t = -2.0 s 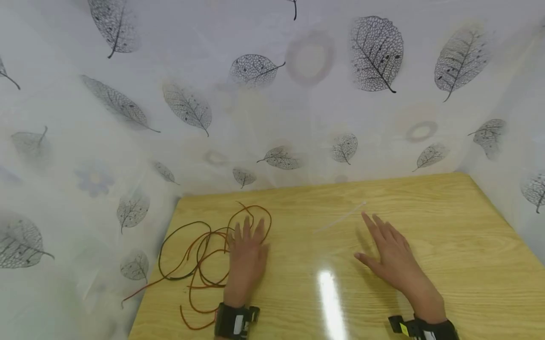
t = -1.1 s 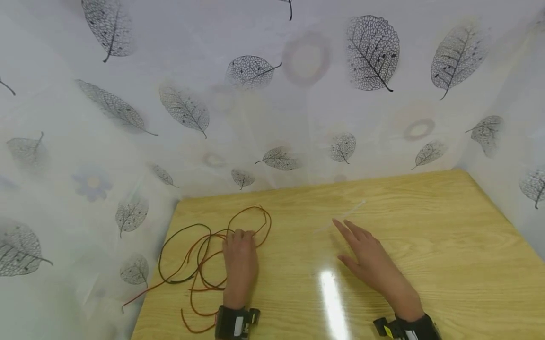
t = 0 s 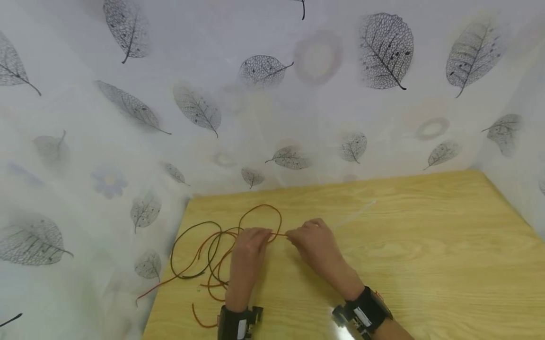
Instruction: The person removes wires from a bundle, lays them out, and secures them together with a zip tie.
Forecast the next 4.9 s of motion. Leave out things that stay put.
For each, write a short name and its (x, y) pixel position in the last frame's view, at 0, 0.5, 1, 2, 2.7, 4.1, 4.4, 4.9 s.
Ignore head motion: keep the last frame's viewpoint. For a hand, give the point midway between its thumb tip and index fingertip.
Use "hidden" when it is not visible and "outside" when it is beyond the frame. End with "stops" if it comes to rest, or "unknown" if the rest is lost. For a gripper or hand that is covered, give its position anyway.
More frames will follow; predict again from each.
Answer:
long red wire: (216, 264) (256, 260) (256, 256) (253, 241) (299, 238) (357, 265) (356, 269) (355, 269)
left hand: (270, 235) (258, 234) (248, 242) (228, 246) (214, 249) (253, 278) stops
right hand: (289, 237) (306, 229) (325, 220) (378, 226) (416, 227) (481, 254) (482, 257) (478, 262)

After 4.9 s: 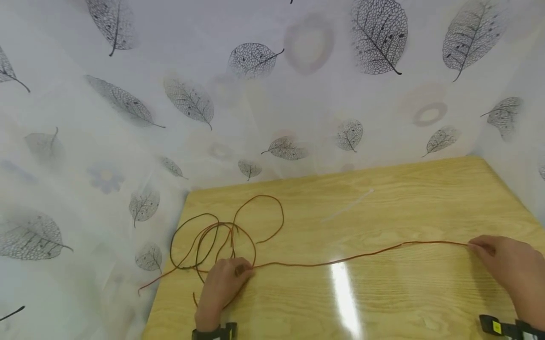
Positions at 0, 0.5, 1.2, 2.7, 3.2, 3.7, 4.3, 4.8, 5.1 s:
short black wire: (198, 252) (198, 252) (198, 252) (195, 253) (202, 245) (212, 243) (214, 252) (240, 250) (273, 238)
left hand: (253, 272) (238, 259) (233, 251) (227, 249) (242, 241) (269, 247) unknown
right hand: (475, 249) (453, 240) (412, 231) (352, 239) (299, 242) (265, 252) (278, 248) (313, 230) (346, 223)

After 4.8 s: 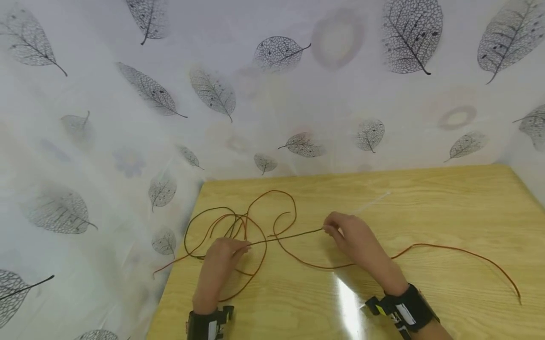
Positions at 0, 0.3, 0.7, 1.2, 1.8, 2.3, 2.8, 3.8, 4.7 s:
long red wire: (353, 264) (353, 264) (353, 264) (353, 264) (401, 259) (377, 262) (364, 264) (375, 270) (375, 270)
short black wire: (255, 243) (288, 233) (329, 231) (378, 259) (378, 252) (366, 244) (358, 260) (367, 264) (367, 264)
medium red wire: (248, 212) (248, 212) (248, 212) (248, 212) (248, 212) (248, 212) (248, 212) (250, 216) (263, 217)
left hand: (249, 248) (237, 245) (236, 247) (250, 244) (288, 246) (295, 249) (287, 249) (252, 240) (281, 242)
right hand: (328, 228) (363, 223) (411, 223) (469, 235) (456, 237) (363, 245) (355, 259) (358, 253) (282, 248)

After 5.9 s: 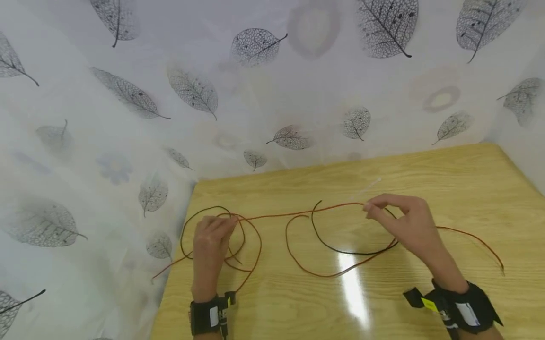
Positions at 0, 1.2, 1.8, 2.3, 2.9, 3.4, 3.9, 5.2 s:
medium red wire: (285, 214) (372, 230) (371, 224) (364, 231) (355, 229) stops
short red wire: hidden hidden hidden hidden (219, 257) (222, 256) (224, 255) (289, 231)
left hand: (236, 222) (285, 251) (287, 256) (286, 263) (273, 254) (225, 245) (222, 250) (282, 230)
right hand: (367, 209) (462, 236) (456, 230) (426, 231) (406, 225) (371, 225) (355, 231) (321, 228)

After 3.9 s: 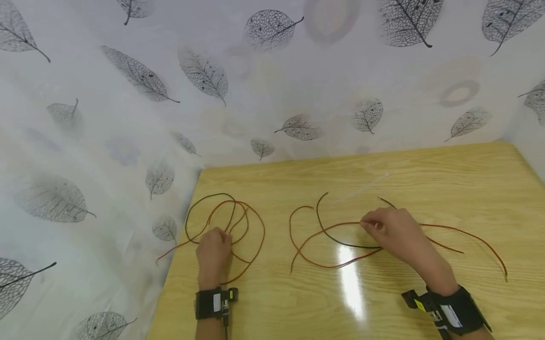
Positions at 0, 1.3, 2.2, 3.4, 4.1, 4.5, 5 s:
short red wire: (228, 244) (295, 221) (354, 238) (369, 240) stops
long black wire: (189, 212) (189, 212) (189, 212) (189, 212) (190, 212) (203, 209) (227, 203)
left hand: (227, 238) (288, 220) (313, 243) (247, 231) (226, 233) (239, 222) (260, 225)
right hand: (362, 226) (327, 221) (379, 234) (364, 227) (346, 230) (323, 234) (280, 224)

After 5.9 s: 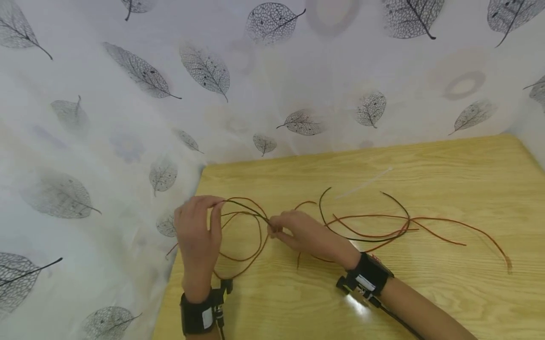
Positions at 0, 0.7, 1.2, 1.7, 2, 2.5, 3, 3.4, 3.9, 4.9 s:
long black wire: (227, 200) (235, 199) (267, 191) (335, 204) (353, 218) (367, 230) (372, 213) stops
left hand: (221, 201) (168, 206) (171, 203) (234, 213) (263, 225) (280, 238) (287, 243) (289, 246) (257, 225) (234, 213)
right hand: (271, 236) (307, 194) (361, 179) (435, 199) (456, 215) (457, 224) (449, 225) (435, 225) (381, 228) (309, 232)

